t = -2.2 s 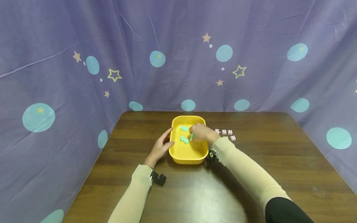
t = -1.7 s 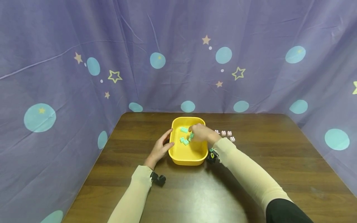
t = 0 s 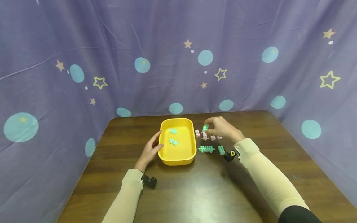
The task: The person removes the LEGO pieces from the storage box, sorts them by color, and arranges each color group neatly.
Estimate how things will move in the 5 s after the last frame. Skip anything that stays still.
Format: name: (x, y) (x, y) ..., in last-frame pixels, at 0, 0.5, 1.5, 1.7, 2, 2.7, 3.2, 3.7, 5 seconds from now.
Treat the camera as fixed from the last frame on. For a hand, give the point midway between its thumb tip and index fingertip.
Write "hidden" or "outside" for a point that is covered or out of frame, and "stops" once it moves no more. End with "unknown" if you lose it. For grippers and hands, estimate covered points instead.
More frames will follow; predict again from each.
green rectangular LEGO brick: (205, 128) (216, 130) (228, 146) stops
right hand: (200, 128) (211, 131) (222, 146) (223, 148) (223, 148) (224, 146) (211, 127) (191, 123) (169, 136)

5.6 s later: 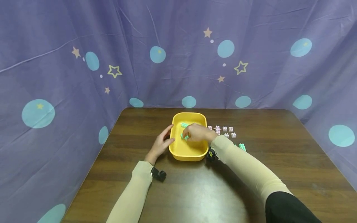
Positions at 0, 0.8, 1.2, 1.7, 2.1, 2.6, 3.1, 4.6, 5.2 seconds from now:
small green square LEGO brick: (186, 138) (187, 136) (188, 133) (193, 130) (200, 131) (210, 133) (216, 139) (216, 155) (216, 155)
right hand: (181, 139) (181, 137) (182, 134) (187, 131) (194, 131) (203, 134) (208, 141) (209, 155) (209, 156)

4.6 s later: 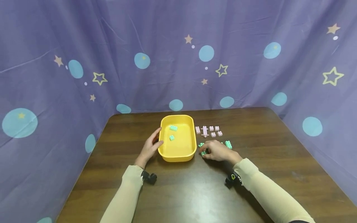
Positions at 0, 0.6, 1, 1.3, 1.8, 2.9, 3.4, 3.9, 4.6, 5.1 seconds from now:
small green square LEGO brick: (172, 138) (172, 138) (172, 138) (172, 138) (172, 138) (170, 138) (172, 139) (172, 137) (177, 133) (185, 133)
right hand: (197, 155) (197, 155) (197, 154) (193, 142) (174, 128) (166, 138) (166, 141) (167, 139) (171, 135) (178, 133)

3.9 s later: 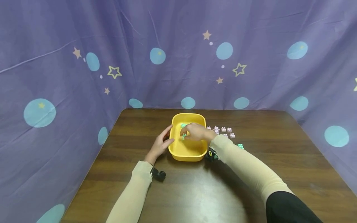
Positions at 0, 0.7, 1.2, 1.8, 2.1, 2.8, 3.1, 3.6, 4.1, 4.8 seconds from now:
small green square LEGO brick: (184, 136) (189, 132) (198, 132) (211, 135) (217, 140) (223, 149) (223, 150) (223, 155) stops
right hand: (179, 137) (183, 134) (191, 132) (204, 136) (211, 140) (217, 149) (217, 150) (216, 155) (216, 156) (216, 148)

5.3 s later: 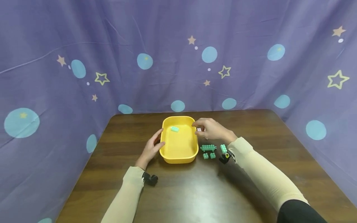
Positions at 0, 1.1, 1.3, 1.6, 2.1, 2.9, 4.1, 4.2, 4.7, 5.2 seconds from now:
green rectangular LEGO brick: (175, 129) (175, 129) (175, 129) (174, 129) (174, 130) (174, 129) (183, 120) (184, 120) (194, 121) (207, 124)
right hand: (189, 130) (167, 127) (167, 127) (167, 127) (167, 129) (167, 128) (177, 121) (179, 121) (190, 121) (204, 125)

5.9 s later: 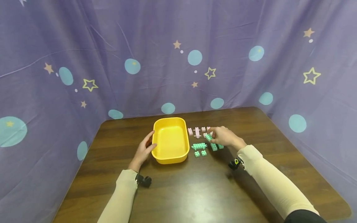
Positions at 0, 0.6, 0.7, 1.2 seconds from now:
green rectangular LEGO brick: (208, 138) (209, 150) (210, 152) (211, 155)
right hand: (205, 138) (205, 151) (205, 153) (206, 156)

